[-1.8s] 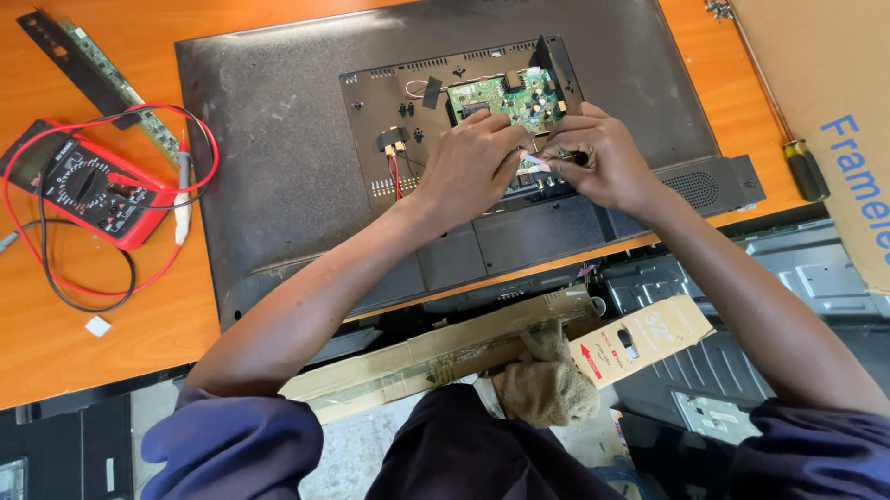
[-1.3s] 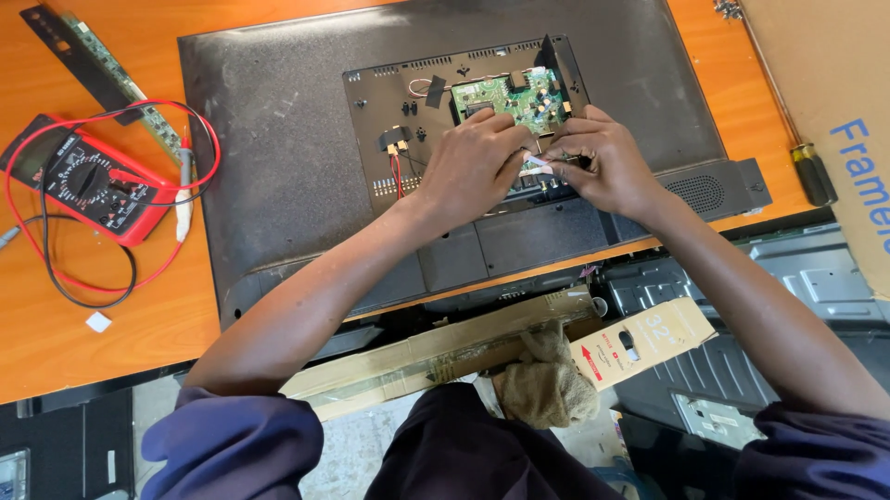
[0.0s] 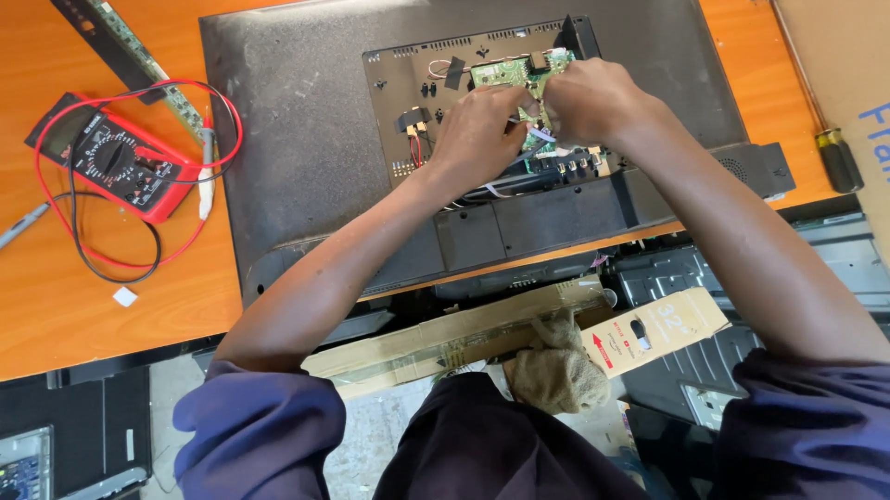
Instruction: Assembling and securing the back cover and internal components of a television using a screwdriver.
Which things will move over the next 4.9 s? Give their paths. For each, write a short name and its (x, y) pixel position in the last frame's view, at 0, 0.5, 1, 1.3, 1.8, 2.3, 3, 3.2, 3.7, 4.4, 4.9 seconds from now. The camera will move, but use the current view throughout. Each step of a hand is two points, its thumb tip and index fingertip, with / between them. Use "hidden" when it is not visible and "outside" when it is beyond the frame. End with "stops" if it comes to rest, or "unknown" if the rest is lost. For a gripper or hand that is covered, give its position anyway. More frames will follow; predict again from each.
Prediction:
white and lilac ribbon cable: (540, 133) (540, 132) (542, 133) (542, 134) (542, 135) (480, 131) (479, 127) (473, 137) stops
red, black and white speaker wires: (417, 150) (417, 150) (417, 150) (417, 150) (417, 150) (421, 167) (426, 190) (434, 179) (435, 182) (473, 210) (456, 215)
left hand: (524, 124)/(534, 111) (523, 122)/(532, 118) (522, 121)/(533, 119) (520, 120)/(533, 121) (525, 123)/(533, 123) (434, 99)/(404, 122) (434, 136)/(441, 125) (431, 156)/(436, 127) (442, 286)/(396, 213) (434, 285)/(412, 226) (434, 286)/(413, 223)
right hand: (568, 130)/(576, 130) (566, 147)/(620, 113) (574, 146)/(622, 142) (571, 152)/(615, 148) (572, 147)/(625, 133) (562, 146)/(627, 142) (554, 141)/(610, 152) (506, 162)/(508, 161) (431, 168)/(442, 198) (463, 149)/(450, 162) (431, 160)/(420, 170)

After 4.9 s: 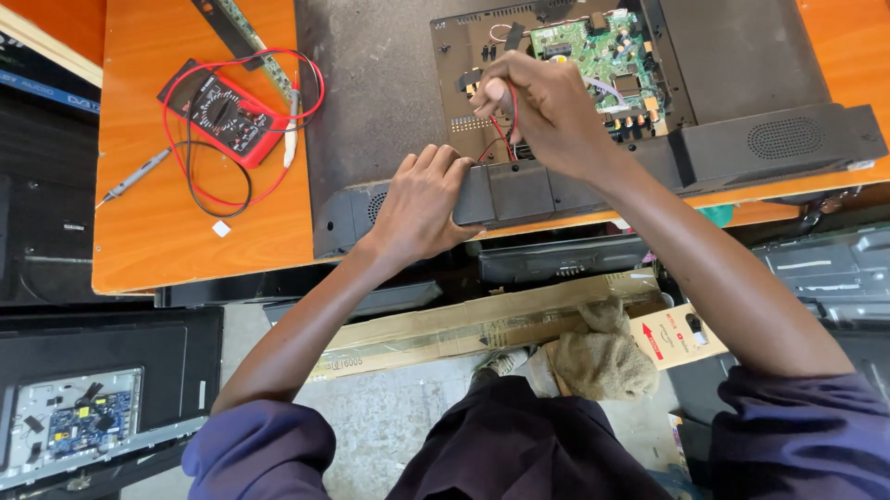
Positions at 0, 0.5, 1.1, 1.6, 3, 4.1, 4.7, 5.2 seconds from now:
red, black and white speaker wires: (509, 122) (495, 108) (499, 107) (500, 108) (514, 101) (525, 71) (498, 66) (509, 53)
left hand: (483, 232)/(467, 168) (483, 233)/(466, 168) (485, 235)/(466, 170) (483, 234)/(465, 168) (513, 99)/(536, 110) (625, 104)/(613, 86) (605, 85)/(599, 74) (625, 88)/(604, 78)
right hand: (489, 84)/(478, 99) (493, 152)/(493, 121) (515, 159)/(521, 143) (514, 128)/(517, 130) (538, 118)/(538, 103) (630, 48)/(620, 88) (729, 163)/(714, 162) (715, 279)/(705, 272)

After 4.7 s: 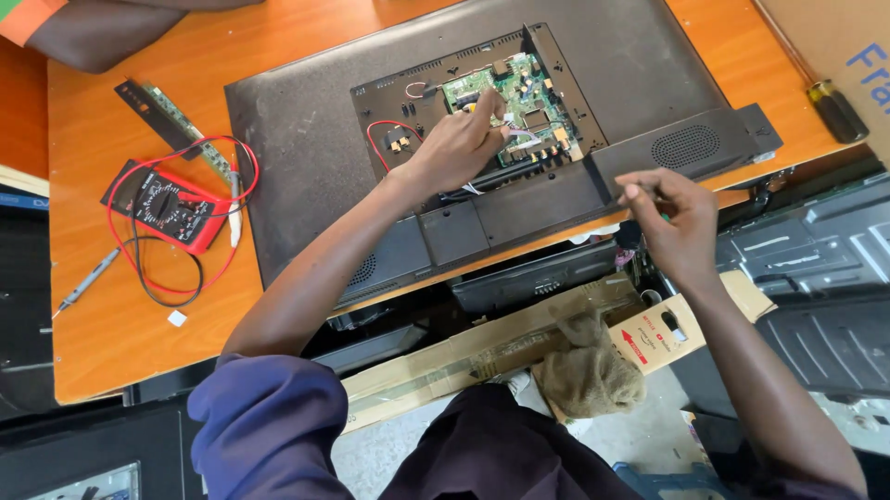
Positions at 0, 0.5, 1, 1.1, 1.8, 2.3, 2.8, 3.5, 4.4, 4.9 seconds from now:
red, black and white speaker wires: (406, 126) (415, 111) (410, 120) (410, 122) (402, 150) (392, 151) (382, 157) (426, 152) (438, 158) (438, 158)
left hand: (505, 128)/(499, 118) (522, 129)/(504, 122) (506, 136)/(509, 137) (505, 137)/(509, 139) (498, 138)/(500, 132) (489, 135)/(500, 133) (509, 139)/(489, 131) (428, 142)/(431, 138) (417, 144)/(416, 135) (412, 278)/(385, 241)
right hand: (628, 183)/(616, 183) (654, 286)/(643, 281) (642, 334)/(633, 330) (640, 334)/(630, 330) (632, 336)/(624, 330) (622, 342)/(613, 336) (612, 352)/(604, 346) (587, 357)/(579, 351) (607, 317)/(600, 325) (605, 225)/(641, 146)

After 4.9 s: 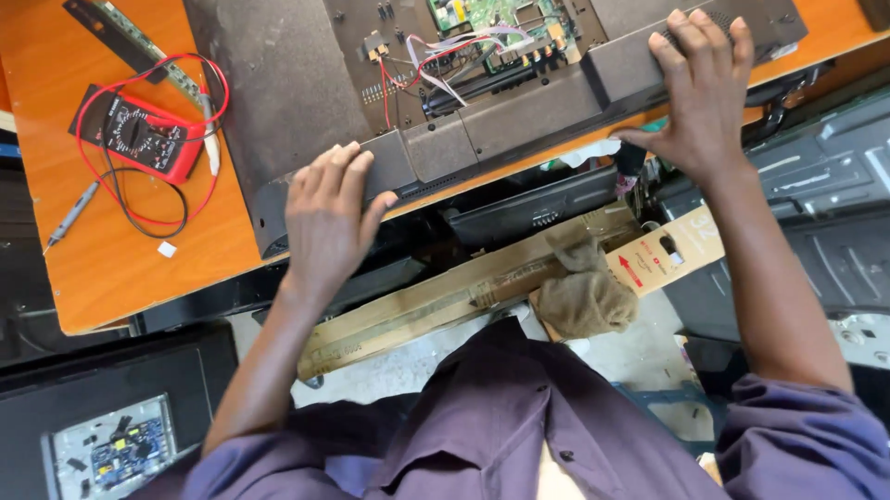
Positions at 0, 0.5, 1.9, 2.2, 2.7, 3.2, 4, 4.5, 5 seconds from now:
black plastic port cover strip: (114, 36) (114, 36) outside (519, 59) (497, 62) (477, 70) (484, 79) (481, 77) (466, 75)
left hand: (403, 192)/(373, 153) (394, 213)/(372, 170) (209, 3)/outside (431, 96)/(428, 98) (439, 121)/(439, 87) (424, 116)/(421, 76) (423, 102)/(416, 99) (417, 103)/(408, 99) (393, 80)/(388, 82)

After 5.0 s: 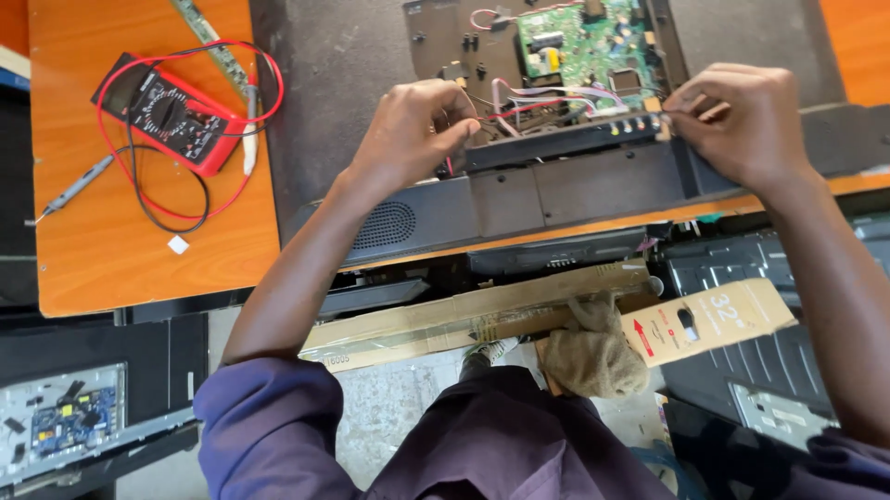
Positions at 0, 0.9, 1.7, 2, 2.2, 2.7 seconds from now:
black plastic port cover strip: (562, 143) (584, 167) (565, 130) (566, 128) stops
left hand: (476, 128)/(471, 131) (453, 147)/(442, 163) (472, 138)/(442, 158) stops
right hand: (666, 111)/(669, 108) (701, 159)/(709, 159) (662, 116)/(665, 109) (665, 106)/(665, 108) stops

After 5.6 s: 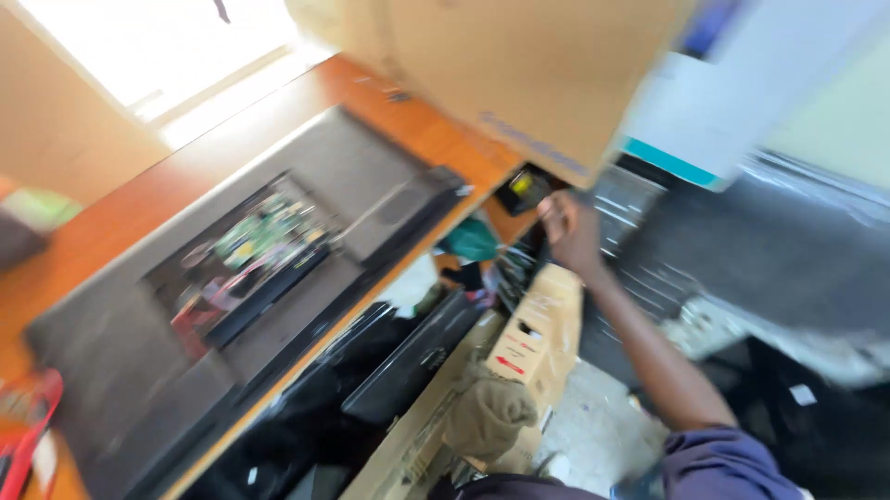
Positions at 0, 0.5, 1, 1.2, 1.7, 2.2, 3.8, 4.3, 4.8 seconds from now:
long screwdriver with black and yellow handle: (517, 181) (624, 352) (580, 311) (594, 319) (621, 376) (586, 346) hidden (570, 394) (570, 470)
handful of small screws: hidden hidden hidden hidden hidden hidden (403, 421) (407, 435) (392, 437)
right hand: (543, 202)/(543, 208) (653, 399)/(643, 398) (628, 404)/(607, 409) (640, 414)/(619, 419) (658, 478)/(636, 475) (633, 433)/(612, 434) unknown

